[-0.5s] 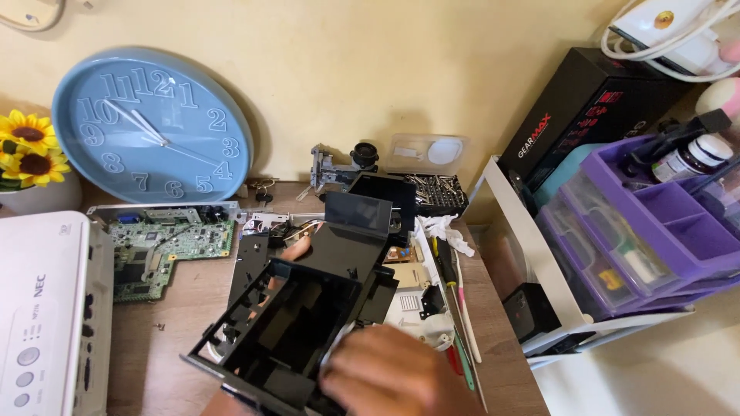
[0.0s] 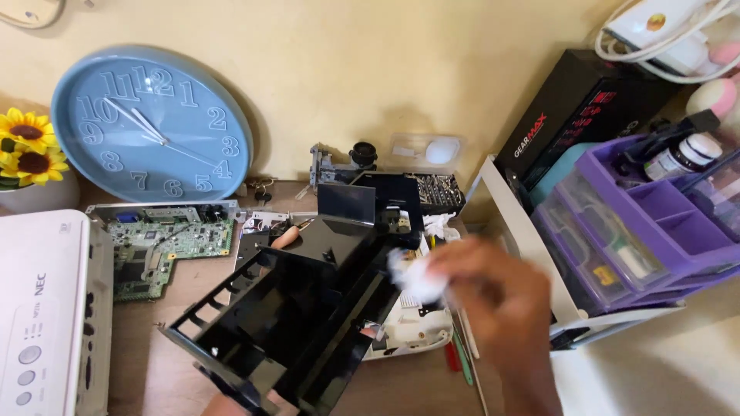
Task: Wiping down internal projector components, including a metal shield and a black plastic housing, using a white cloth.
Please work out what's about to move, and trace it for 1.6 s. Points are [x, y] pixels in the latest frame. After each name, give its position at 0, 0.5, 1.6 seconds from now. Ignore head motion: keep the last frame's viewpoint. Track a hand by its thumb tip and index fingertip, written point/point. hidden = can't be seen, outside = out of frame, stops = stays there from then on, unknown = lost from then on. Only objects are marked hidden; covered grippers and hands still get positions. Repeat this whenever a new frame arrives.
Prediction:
black plastic housing: hidden [310, 261] [369, 243]
white cloth: [416, 277] [451, 297] [473, 305]
right hand: [452, 281]/[434, 278] [470, 288]/[449, 199] [502, 230]/[478, 226]

